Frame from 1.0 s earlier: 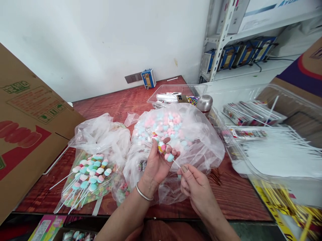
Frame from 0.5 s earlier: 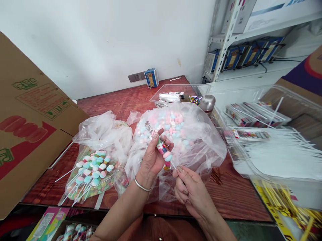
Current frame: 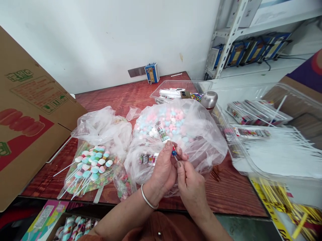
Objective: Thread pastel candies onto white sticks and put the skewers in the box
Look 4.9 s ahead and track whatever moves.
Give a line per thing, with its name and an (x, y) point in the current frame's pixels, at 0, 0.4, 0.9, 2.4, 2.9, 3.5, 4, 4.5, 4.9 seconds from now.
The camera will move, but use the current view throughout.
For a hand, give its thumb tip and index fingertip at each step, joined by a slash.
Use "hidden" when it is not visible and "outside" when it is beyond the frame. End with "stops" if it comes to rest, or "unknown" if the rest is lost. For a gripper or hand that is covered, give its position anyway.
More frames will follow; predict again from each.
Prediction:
pastel candy skewer: (167, 140) (164, 146) (165, 150) (165, 150) (180, 163) (180, 166) (185, 168) (205, 185) (202, 174)
printed clear candy wrapper: (165, 137) (162, 141) (163, 146) (163, 147) (180, 160) (180, 163) (186, 167) (207, 186) (205, 173)
left hand: (169, 140)/(175, 144) (168, 135)/(170, 135) (166, 143)/(166, 140) (176, 155)/(176, 152) (185, 176)/(193, 172) (185, 186)/(189, 184) (184, 177)/(184, 177) (186, 181)/(195, 181) (188, 182)/(194, 175)
right hand: (180, 165)/(177, 172) (177, 166)/(175, 174) (178, 170)/(176, 177) (176, 172)/(169, 173) (187, 175)/(184, 182) (183, 190)/(176, 201) (236, 178)/(233, 177) (223, 187)/(223, 198) (194, 182)/(192, 191)

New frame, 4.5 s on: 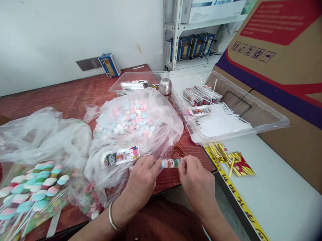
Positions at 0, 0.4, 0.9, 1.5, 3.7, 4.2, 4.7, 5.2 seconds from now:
pastel candy skewer: (171, 163) (165, 154) (159, 146) (166, 167) hidden hidden hidden hidden
printed clear candy wrapper: (172, 163) (168, 153) (161, 143) (168, 167) hidden hidden hidden hidden
printed clear candy wrapper: hidden hidden hidden hidden (125, 157) (124, 144) (118, 152) (105, 156)
left hand: (154, 166)/(162, 163) (155, 166)/(159, 158) (152, 158)/(152, 160) (149, 163)/(155, 162) (94, 196)/(102, 189) (117, 144)/(125, 136) (108, 145)/(112, 147) (98, 150)/(107, 152)
right hand: (183, 159)/(184, 168) (159, 164)/(160, 173) (156, 162)/(156, 167) (155, 165)/(154, 171) (135, 149)/(134, 150) (131, 140)/(128, 139) (124, 145)/(136, 156) (112, 159)/(108, 152)

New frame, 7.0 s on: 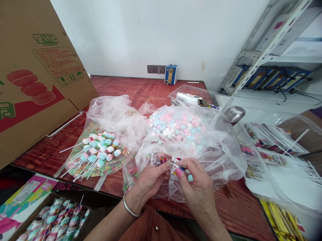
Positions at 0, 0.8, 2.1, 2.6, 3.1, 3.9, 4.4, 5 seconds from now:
printed clear candy wrapper: (171, 167) (153, 161) (164, 163) (142, 166) outside (107, 151) (125, 153) (144, 153)
left hand: (171, 162)/(169, 159) (150, 155)/(152, 152) (160, 157)/(158, 158) (131, 155)/(134, 158) outside (95, 142)/(96, 144) (117, 145)/(122, 146) (142, 140)/(143, 142)
right hand: (179, 167)/(175, 168) (161, 166)/(163, 158) (175, 164)/(171, 162) (171, 154)/(169, 150) (63, 143)/(57, 148) unknown

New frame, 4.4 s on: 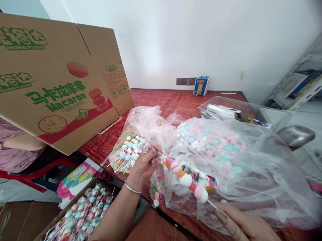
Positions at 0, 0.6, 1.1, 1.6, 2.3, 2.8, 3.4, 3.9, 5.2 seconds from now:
pink and white candy skewer: hidden (192, 181) (199, 181) (199, 183) (204, 184) (204, 181) (203, 183) (206, 180) (207, 175)
printed clear candy wrapper: (160, 157) (176, 161) (185, 164) (190, 165) (194, 166) (196, 166) (197, 166) (201, 169) (206, 172)
left hand: (156, 150)/(157, 151) (176, 149)/(175, 151) (185, 151)/(189, 153) (189, 152)/(194, 157) (199, 155)/(199, 160) (197, 154)/(201, 161) (192, 153)/(200, 160) (198, 157)/(205, 166) (210, 158)/(212, 159)

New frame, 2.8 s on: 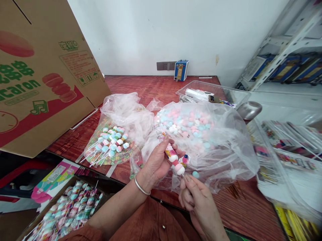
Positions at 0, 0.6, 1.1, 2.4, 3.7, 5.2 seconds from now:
pink and white candy skewer: (174, 159) (174, 160) (176, 158) (177, 153) (198, 163) (243, 198)
printed clear candy wrapper: (168, 147) (169, 147) (172, 149) (177, 151) (198, 160) (247, 199)
left hand: (168, 136)/(172, 142) (165, 136)/(172, 141) (169, 138)/(176, 146) (179, 138)/(182, 139) (207, 186)/(210, 183) (217, 195)/(233, 194)
right hand: (187, 175)/(181, 189) (181, 175)/(173, 185) (184, 171)/(177, 181) (187, 174)/(180, 180) (206, 188)/(199, 196) (237, 210)/(227, 209)

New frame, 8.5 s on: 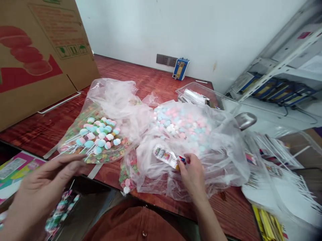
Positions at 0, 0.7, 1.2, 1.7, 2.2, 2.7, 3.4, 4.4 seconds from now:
printed clear candy wrapper: (170, 158) (194, 153) (191, 164) (185, 160) (159, 157) outside (76, 144) (168, 151)
left hand: (91, 163)/(91, 156) (191, 150)/(190, 148) (190, 152)/(186, 154) (184, 149)/(180, 152) (158, 148)/(155, 154) outside (71, 137)/(70, 142) (172, 145)/(166, 146)
right hand: (182, 159)/(184, 157) (204, 157)/(201, 151) (204, 163)/(204, 179) (199, 176)/(194, 163) (190, 177)/(183, 160) (87, 137)/(89, 148) (124, 155)/(123, 157) unknown

